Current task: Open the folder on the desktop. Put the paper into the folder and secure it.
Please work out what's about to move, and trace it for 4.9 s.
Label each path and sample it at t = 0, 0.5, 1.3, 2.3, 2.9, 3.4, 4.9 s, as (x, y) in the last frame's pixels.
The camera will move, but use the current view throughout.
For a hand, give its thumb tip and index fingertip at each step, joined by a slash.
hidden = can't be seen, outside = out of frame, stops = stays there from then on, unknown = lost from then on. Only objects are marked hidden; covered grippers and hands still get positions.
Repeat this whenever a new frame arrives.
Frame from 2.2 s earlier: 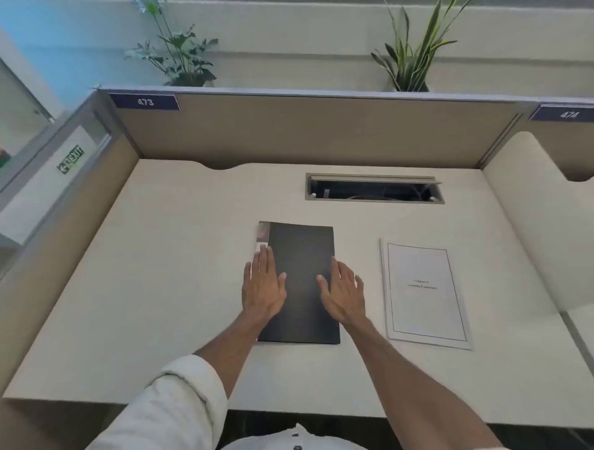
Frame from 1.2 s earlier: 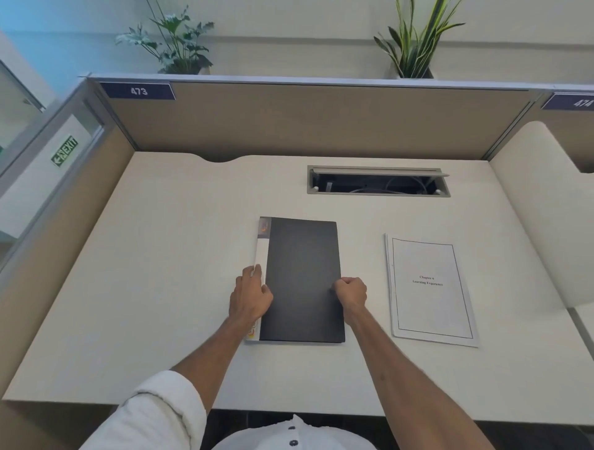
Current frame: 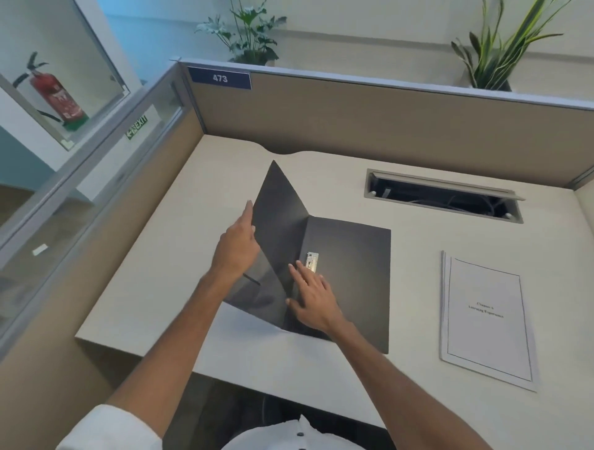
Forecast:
left hand: (251, 230)/(248, 201) (245, 251)/(233, 224) (287, 266)/(279, 240) (312, 278)/(305, 248) (310, 269)/(317, 260) (312, 242)/(316, 240) (447, 310)/(443, 288)
right hand: (289, 298)/(292, 264) (278, 300)/(281, 269) (318, 283)/(321, 259) (342, 285)/(351, 262) (341, 284)/(351, 262) (340, 285)/(350, 263) (520, 341)/(539, 326)

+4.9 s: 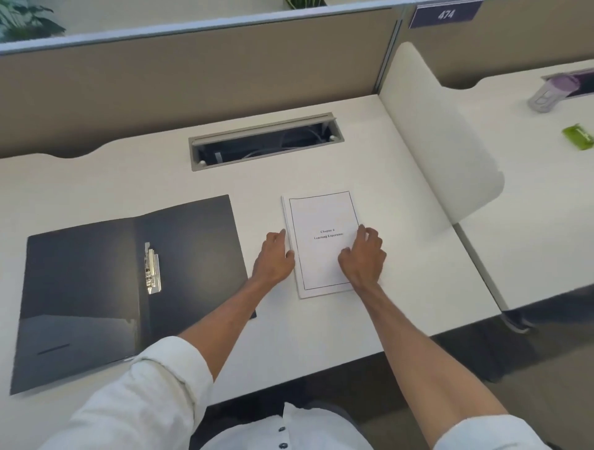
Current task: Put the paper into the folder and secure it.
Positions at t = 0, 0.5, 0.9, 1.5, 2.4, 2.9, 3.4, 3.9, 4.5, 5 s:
stack of printed white paper: (325, 241) (329, 240) (328, 238) (275, 230) (188, 266) (185, 265) stops
left hand: (289, 253)/(283, 233) (292, 253)/(286, 244) (290, 252)/(290, 245) (233, 247)/(233, 238) (133, 301)/(145, 294) (137, 300)/(147, 292) (137, 303)/(147, 294) (138, 306)/(141, 317) (165, 327)/(141, 284) (170, 330)/(145, 284)
right hand: (351, 251)/(363, 230) (357, 239)/(367, 238) (357, 238)/(362, 230) (307, 229)/(306, 234) (223, 263)/(220, 257) (218, 258)/(224, 257) (226, 253)/(234, 247) (231, 253)/(232, 248) (217, 235)/(218, 229) (178, 222)/(172, 210)

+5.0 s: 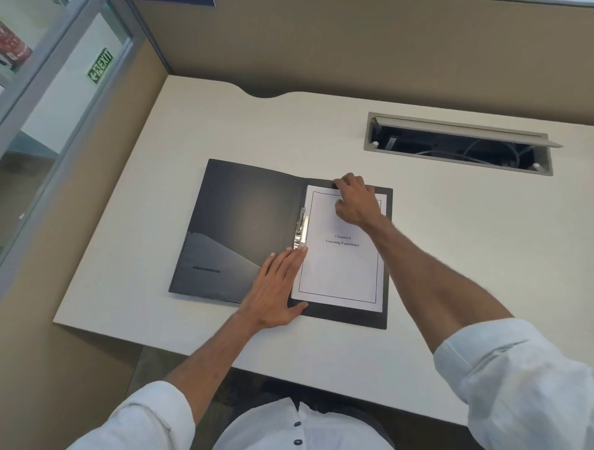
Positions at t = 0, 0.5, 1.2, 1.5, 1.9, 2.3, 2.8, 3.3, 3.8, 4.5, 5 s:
left hand: (308, 303)/(302, 250) (308, 297)/(290, 249) (297, 270)/(289, 252) (291, 265)/(292, 263) (292, 273)/(294, 269) (291, 275)/(295, 270) (282, 267)/(286, 265) (290, 228)/(286, 210) (293, 216)/(301, 200) (298, 224)/(301, 218) (294, 244)/(297, 228)
right hand: (346, 202)/(340, 186) (346, 199)/(341, 188) (378, 212)/(378, 198) (392, 258)/(391, 245) (384, 265)/(384, 258) (384, 267)/(384, 261) (383, 258)/(388, 247) (341, 256)/(341, 227) stops

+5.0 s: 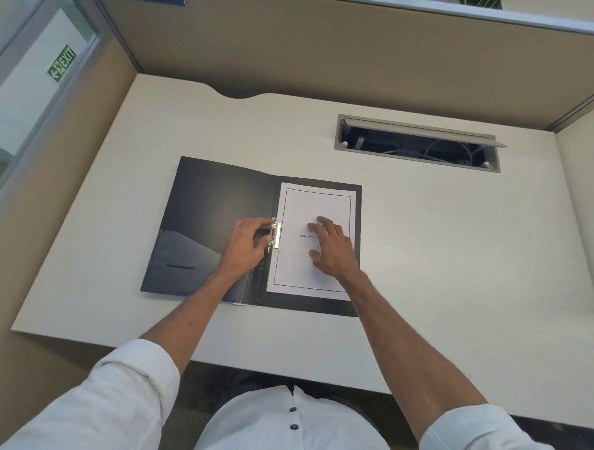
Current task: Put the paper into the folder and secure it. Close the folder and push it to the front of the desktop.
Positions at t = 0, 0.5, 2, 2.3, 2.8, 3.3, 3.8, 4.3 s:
dark grey clip folder: (260, 237) (260, 237) (257, 240) (253, 239) (315, 247) (324, 247) stops
stack of printed white paper: (313, 239) (313, 239) (328, 248) (328, 248) (328, 248) hidden hidden hidden
left hand: (268, 238)/(271, 223) (273, 245)/(260, 215) (153, 228)/(155, 208) (162, 199)/(180, 186) (304, 242)/(313, 213) (313, 263)/(309, 234) (310, 262)/(306, 235) (303, 270)/(299, 240)
right hand: (314, 252)/(312, 225) (315, 253)/(313, 226) (232, 261)/(229, 233) (236, 246)/(239, 226) (329, 214)/(329, 214) (354, 261)/(365, 234) (344, 265)/(349, 238) (327, 284)/(340, 246)

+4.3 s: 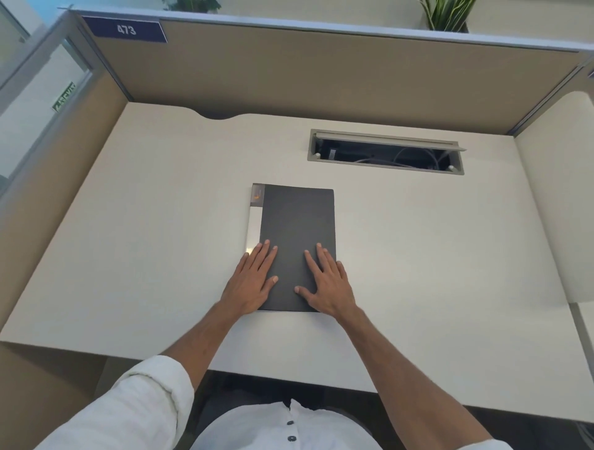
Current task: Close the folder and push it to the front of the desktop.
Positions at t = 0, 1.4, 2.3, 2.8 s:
dark grey clip folder: (291, 246) (257, 168) (264, 153) (264, 153)
left hand: (275, 272)/(271, 244) (237, 189)/(233, 167) (245, 172)/(241, 151) (245, 172)/(242, 150)
right hand: (298, 284)/(310, 247) (257, 200)/(267, 171) (265, 182)/(274, 155) (265, 182)/(274, 156)

